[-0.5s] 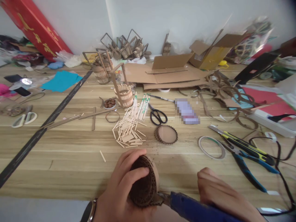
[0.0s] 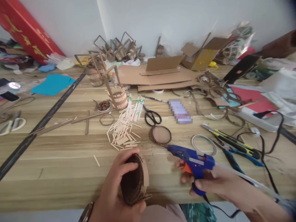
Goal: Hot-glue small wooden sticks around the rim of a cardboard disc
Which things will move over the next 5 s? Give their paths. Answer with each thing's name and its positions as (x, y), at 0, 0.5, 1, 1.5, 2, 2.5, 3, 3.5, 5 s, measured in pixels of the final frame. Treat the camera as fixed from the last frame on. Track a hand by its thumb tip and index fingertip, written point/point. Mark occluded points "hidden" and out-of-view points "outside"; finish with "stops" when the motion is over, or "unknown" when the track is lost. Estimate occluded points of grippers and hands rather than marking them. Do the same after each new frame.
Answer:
blue hot glue gun: (194, 161) (176, 155) (180, 155) (180, 155) (180, 155) (180, 155) hidden hidden hidden
coiled cardboard lid with bead knob: (135, 179) (142, 178) (149, 177) (146, 169) (143, 167) (152, 167) (170, 160) (139, 138) (116, 86)
right hand: (192, 179)/(179, 168) (187, 170)/(181, 159) (164, 184)/(174, 187) (156, 169)/(156, 163) (144, 187)/(148, 147) (153, 180)/(156, 147) (166, 177)/(178, 139) (144, 135)/(140, 129) (116, 85)/(117, 82)

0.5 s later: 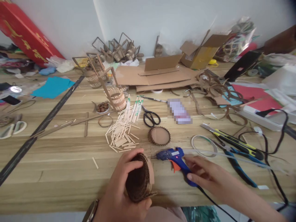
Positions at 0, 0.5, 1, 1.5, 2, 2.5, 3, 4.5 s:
coiled cardboard lid with bead knob: (138, 182) (145, 181) (142, 173) (140, 170) (149, 169) (168, 162) (135, 140) (114, 87)
right hand: (186, 172)/(180, 160) (161, 187)/(171, 191) (153, 173)/(152, 166) (142, 190)/(144, 149) (151, 182)/(153, 149) (164, 179)/(175, 140) (141, 137)/(136, 131) (113, 87)/(114, 84)

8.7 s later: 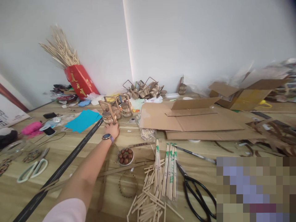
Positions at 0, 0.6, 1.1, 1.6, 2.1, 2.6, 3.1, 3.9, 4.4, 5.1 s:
pile of small wooden sticks: (149, 200) (149, 200) (149, 200) (151, 188) (149, 184) (151, 192) stops

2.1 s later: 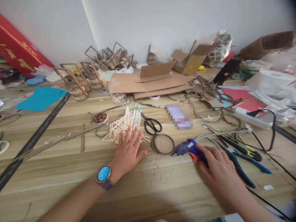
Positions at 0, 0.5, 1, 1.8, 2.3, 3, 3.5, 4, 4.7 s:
blue hot glue gun: (190, 149) (189, 149) (189, 149) (181, 137) (175, 136) (177, 134) (177, 135) (188, 143) (174, 155)
rimmed cardboard disc: (164, 144) (164, 145) (126, 166) (138, 166) (143, 158) (143, 158) (147, 160) (145, 169) (132, 154)
left hand: (146, 150)/(142, 133) (166, 155)/(165, 140) (121, 174)/(127, 158) (130, 177)/(146, 157) (132, 167)/(141, 147) (132, 147)/(135, 145) (152, 174)/(150, 142) (145, 182)/(150, 151) (138, 156)/(133, 143)
right hand: (199, 158)/(196, 145) (197, 161)/(197, 149) (200, 158)/(194, 148) (178, 145)/(176, 144) (169, 146)/(168, 143) (175, 135)/(170, 138) (173, 139)/(168, 141) (180, 151)/(176, 153) (164, 161)/(170, 165)

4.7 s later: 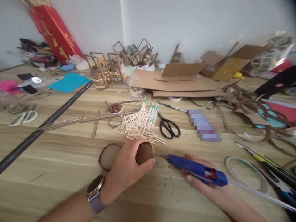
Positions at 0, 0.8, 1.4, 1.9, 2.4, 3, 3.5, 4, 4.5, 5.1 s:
blue hot glue gun: (198, 170) (199, 175) (186, 186) (183, 186) (181, 188) (182, 188) (201, 164) (198, 159) (199, 163) (199, 163)
rimmed cardboard disc: (144, 154) (146, 157) (147, 159) stops
left hand: (150, 158)/(146, 141) (147, 165)/(153, 145) (144, 170)/(157, 150) (145, 169)/(158, 150) (145, 170)/(158, 150) (145, 169)/(157, 149) (145, 170)/(156, 145) stops
right hand: (182, 173)/(189, 181) (181, 176)/(185, 181) (177, 186)/(182, 188) (176, 185)/(182, 190) (175, 185)/(182, 190) (175, 184)/(183, 192) (186, 159)/(184, 161) (200, 152)/(202, 157) (155, 134)/(153, 134) (160, 150)/(156, 143)

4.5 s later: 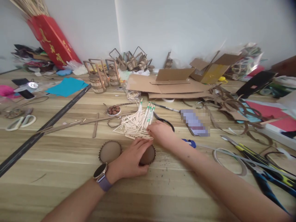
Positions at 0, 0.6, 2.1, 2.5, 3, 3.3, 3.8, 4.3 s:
blue hot glue gun: (190, 143) (190, 143) (190, 143) (190, 143) (186, 148) (189, 146) (189, 148) (180, 160)
small wooden stick: hidden (156, 147) (151, 163) (150, 163) (151, 162) (150, 162) (150, 161) (149, 159)
right hand: (152, 132)/(150, 133) (157, 144)/(153, 139) (153, 161)/(152, 168) (152, 161)/(150, 167) (190, 154)/(195, 158) (192, 156)/(194, 153) (195, 160)/(185, 158) (175, 169)/(175, 170)

